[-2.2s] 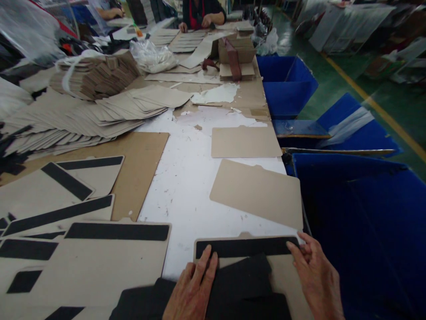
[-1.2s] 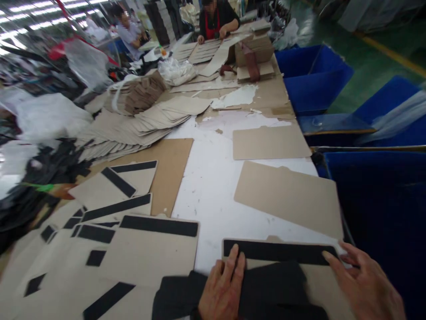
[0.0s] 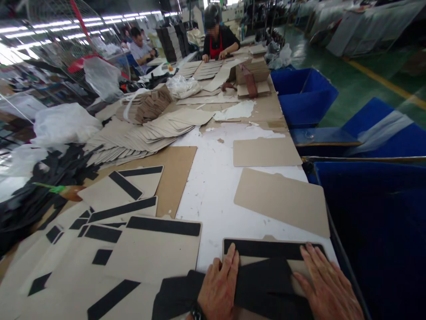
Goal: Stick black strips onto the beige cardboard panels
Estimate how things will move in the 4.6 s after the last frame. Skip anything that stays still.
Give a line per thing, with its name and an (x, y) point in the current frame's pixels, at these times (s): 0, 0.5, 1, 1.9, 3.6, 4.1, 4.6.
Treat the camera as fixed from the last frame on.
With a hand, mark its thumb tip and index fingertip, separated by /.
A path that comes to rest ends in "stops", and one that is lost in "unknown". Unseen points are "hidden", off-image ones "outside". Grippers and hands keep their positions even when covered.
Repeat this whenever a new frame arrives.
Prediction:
beige cardboard panel: (283, 271) (283, 271) (266, 275) (193, 295) (217, 309) (150, 267) (150, 267)
bundle of black strips: (243, 289) (243, 289) (218, 235) hidden (156, 296) (87, 276) (198, 298)
black strip: (273, 250) (276, 249) (269, 242) (205, 255) (225, 266) (157, 236) (157, 236)
left hand: (226, 297)/(237, 253) (231, 304)/(238, 255) (223, 251)/(223, 248) unknown
right hand: (300, 279)/(305, 249) (306, 284)/(305, 256) (296, 266)/(300, 249) (223, 267)/(219, 249) (243, 279)/(237, 262) (267, 253)/(270, 232) (284, 299)/(285, 275)

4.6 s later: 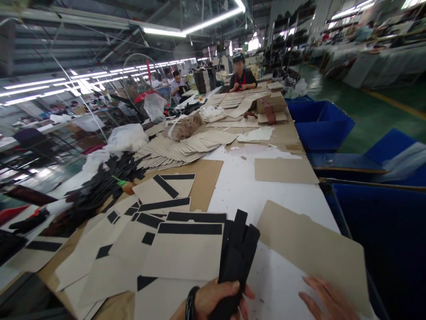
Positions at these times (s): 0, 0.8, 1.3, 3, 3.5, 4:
beige cardboard panel: (313, 249) (313, 249) (313, 249) (313, 249) (309, 275) (314, 286)
bundle of black strips: (234, 265) (256, 297) (201, 293) (278, 283) (274, 277) (263, 272)
black strip: hidden (266, 280) (302, 285) hidden (312, 263) (304, 260)
left hand: (238, 281)/(251, 297) outside outside (264, 273)/(271, 255) (261, 273)/(269, 249) (260, 279)/(270, 246)
right hand: (305, 293)/(306, 275) (280, 249)/(281, 243) (357, 293)/(364, 299) unknown

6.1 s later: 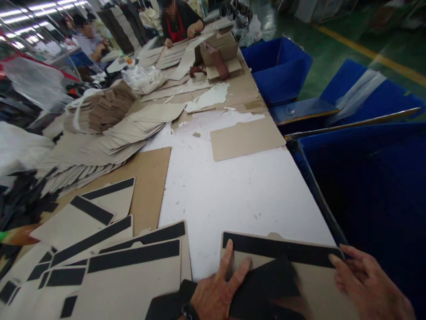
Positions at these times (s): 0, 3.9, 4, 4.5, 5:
bundle of black strips: (243, 293) outside outside outside outside
black strip: (282, 250) (126, 229) stops
left hand: (235, 317)/(248, 260) outside outside outside outside
right hand: (333, 254)/(340, 250) outside outside outside outside

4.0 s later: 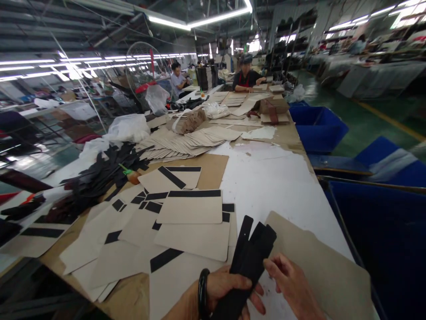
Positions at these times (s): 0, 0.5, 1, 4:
bundle of black strips: (246, 268) (251, 281) (246, 289) (264, 278)
black strip: hidden (262, 270) (260, 275) (289, 253)
left hand: (251, 282)/(262, 293) (250, 310)/(265, 319) (244, 319)/outside (259, 268)/(266, 256)
right hand: (265, 259)/(271, 272) (284, 258)/(277, 258) (283, 260)/(287, 275) (294, 250)/(284, 251)

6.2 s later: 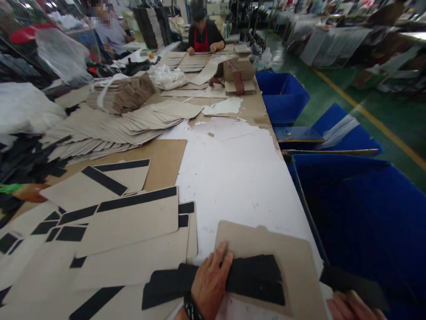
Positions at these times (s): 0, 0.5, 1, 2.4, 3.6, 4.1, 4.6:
bundle of black strips: (216, 282) (208, 288) (212, 267) (220, 262) stops
black strip: hidden (278, 250) (270, 244) (264, 236) (266, 239) stops
left hand: (218, 269)/(232, 255) (211, 275)/(218, 263) (216, 261)/(233, 247) (203, 259)/(228, 240) (201, 259)/(228, 240) (202, 261)/(228, 240) (204, 257)/(228, 241)

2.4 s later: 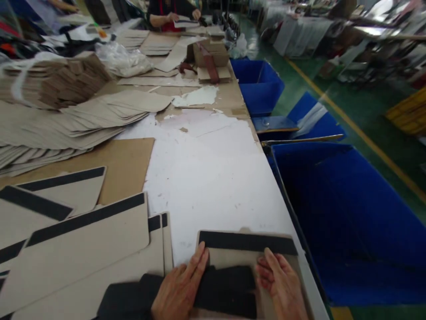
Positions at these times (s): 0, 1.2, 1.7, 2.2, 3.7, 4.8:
right hand: (267, 250)/(268, 258) (297, 254)/(298, 262) (297, 257)/(298, 260) (300, 257)/(302, 260) (291, 253)/(296, 259) (290, 254)/(296, 259)

